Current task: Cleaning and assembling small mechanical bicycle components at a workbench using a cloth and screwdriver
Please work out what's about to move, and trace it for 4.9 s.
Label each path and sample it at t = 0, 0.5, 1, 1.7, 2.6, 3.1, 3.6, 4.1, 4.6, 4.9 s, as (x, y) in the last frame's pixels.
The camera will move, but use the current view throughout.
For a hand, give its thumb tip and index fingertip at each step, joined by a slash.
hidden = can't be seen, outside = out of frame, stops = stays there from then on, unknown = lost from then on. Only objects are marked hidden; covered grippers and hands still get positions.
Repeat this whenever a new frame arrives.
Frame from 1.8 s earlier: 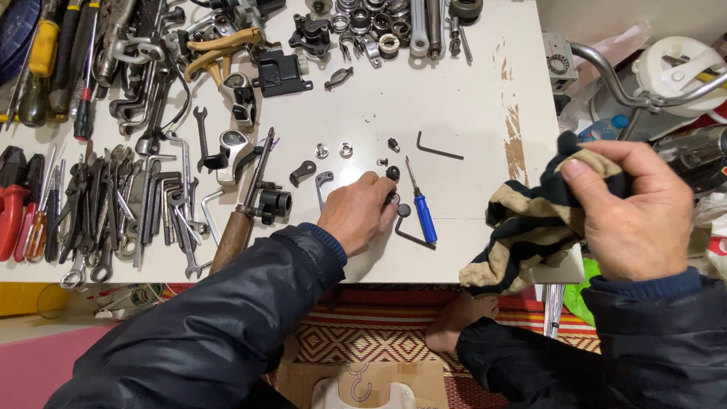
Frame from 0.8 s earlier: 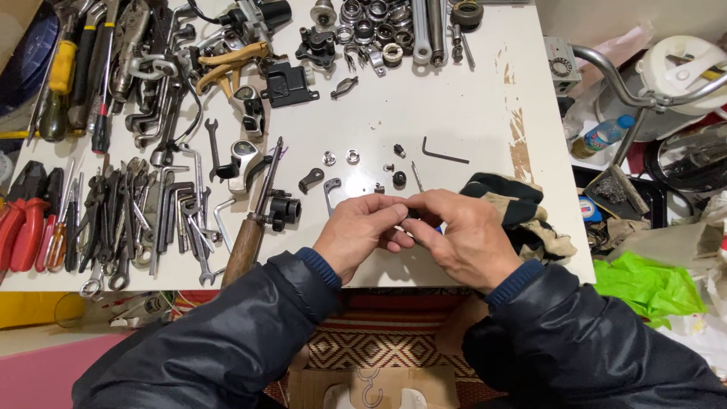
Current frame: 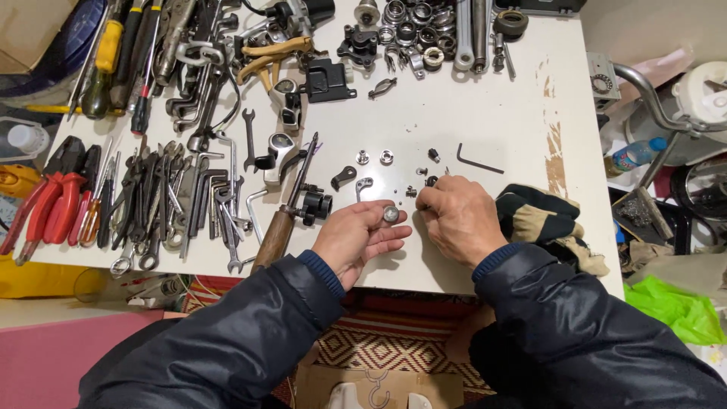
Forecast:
black and beige striped cloth: (545, 225) (523, 243) (560, 242) (523, 237) (518, 232) (528, 230) (542, 225) (541, 223) (549, 224) (525, 231)
small round metal piston: (391, 214) (408, 216) (458, 226) hidden hidden (497, 231) (501, 223) (505, 227) (495, 222) (487, 214)
left hand: (381, 209)/(391, 207) (397, 210)/(409, 207) (451, 219)/(458, 217) (494, 231)/(507, 223) (484, 225)/(495, 215) (490, 219)/(498, 219) (491, 218)/(504, 210) (494, 222)/(501, 217) (485, 218)/(504, 205) (478, 212)/(483, 203)
right hand: (428, 207)/(423, 210) (498, 216)/(524, 173) (577, 230)/(575, 197) (529, 234)/(522, 206) (508, 238)/(520, 215) (518, 215)/(523, 210) (531, 214)/(555, 189) (529, 212)/(552, 198) (540, 208)/(552, 208) (517, 224)/(527, 196)

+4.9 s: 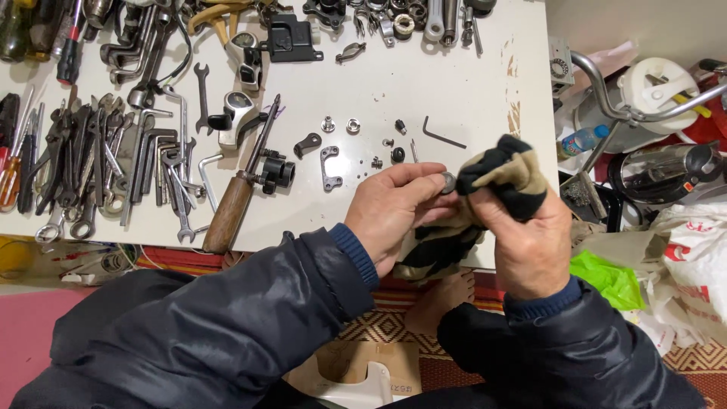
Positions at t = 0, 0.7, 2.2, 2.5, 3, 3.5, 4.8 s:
black and beige striped cloth: (483, 199) (468, 202) (510, 189) (476, 202) (484, 205) (495, 204) (491, 204)
small round metal piston: (448, 182) hidden (459, 196) (461, 201) (464, 210) (467, 219) hidden
left hand: (439, 179)/(445, 171) (447, 188)/(450, 178) (454, 192)/(454, 191) (456, 199)/(453, 193) (457, 211)/(456, 209) (465, 212)/(465, 214) (460, 205)/(462, 171)
right hand: (475, 189)/(487, 162) (452, 206)/(463, 187) (506, 174)/(506, 165) (448, 210)/(451, 199) (466, 191)/(467, 190) (483, 182)/(477, 177) (475, 194)/(472, 179)

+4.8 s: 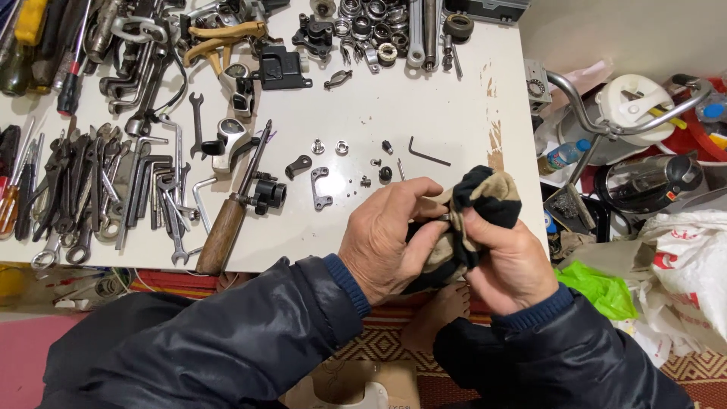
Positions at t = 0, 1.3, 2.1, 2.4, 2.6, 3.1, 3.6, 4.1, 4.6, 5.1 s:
black and beige striped cloth: (471, 218) (483, 218) (479, 214) (487, 219) (477, 221) (484, 217) (487, 220) (491, 221) (495, 220) (488, 215)
small round metal piston: hidden hidden hidden (454, 214) (452, 211) (446, 203) (441, 196) (436, 200) (435, 196) (443, 207)
left hand: (441, 220)/(440, 188) (457, 226)/(446, 191) (438, 222)/(445, 187) (454, 222)/(439, 186) (436, 224)/(445, 199) (451, 224)/(448, 193) (436, 197)/(441, 181) (435, 189)/(435, 185) (427, 196)/(445, 182) (441, 213)/(443, 210)
right hand: (456, 210)/(453, 195) (462, 215)/(462, 198) (462, 217)/(472, 200) (477, 217)/(484, 190) (459, 220)/(466, 202) (470, 218)/(480, 196) (480, 215)/(496, 186) (488, 208)/(488, 187) (496, 204)/(501, 182) (468, 201)/(468, 209)

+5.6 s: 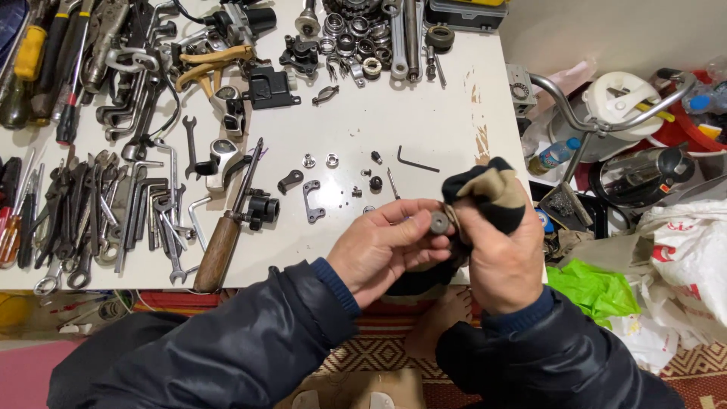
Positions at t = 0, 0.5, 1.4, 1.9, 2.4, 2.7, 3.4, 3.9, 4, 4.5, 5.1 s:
black and beige striped cloth: (475, 210) (479, 212) (481, 217) (472, 217) (457, 230) (453, 225) (448, 230) (450, 228) (444, 232) (470, 212) (465, 208)
left hand: (426, 213)/(439, 210) (426, 208)/(443, 205) (419, 204)/(436, 208) (421, 211)/(433, 212) (427, 212)/(433, 229) (422, 210)/(430, 228) (422, 207)/(432, 231) (420, 199)/(431, 226) (421, 205)/(428, 233) (425, 205)/(435, 233) (429, 211)/(438, 235)
right hand: (458, 196)/(464, 186) (465, 196)/(473, 193) (477, 199)/(487, 198) (465, 204)/(471, 207) (427, 231)/(435, 231) (429, 230)/(438, 224) (418, 239)/(432, 232) (424, 241)/(441, 237) (426, 240)/(440, 228) (458, 200)/(461, 205) (445, 203)/(444, 204)

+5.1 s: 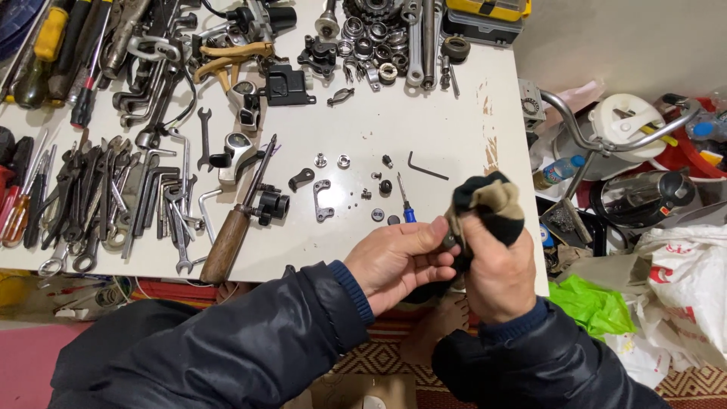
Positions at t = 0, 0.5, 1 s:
left hand: (445, 217)/(451, 241) (448, 224)/(458, 234) (439, 224)/(447, 226)
right hand: (463, 210)/(462, 211) (469, 212)/(466, 205) (451, 221)/(448, 216)

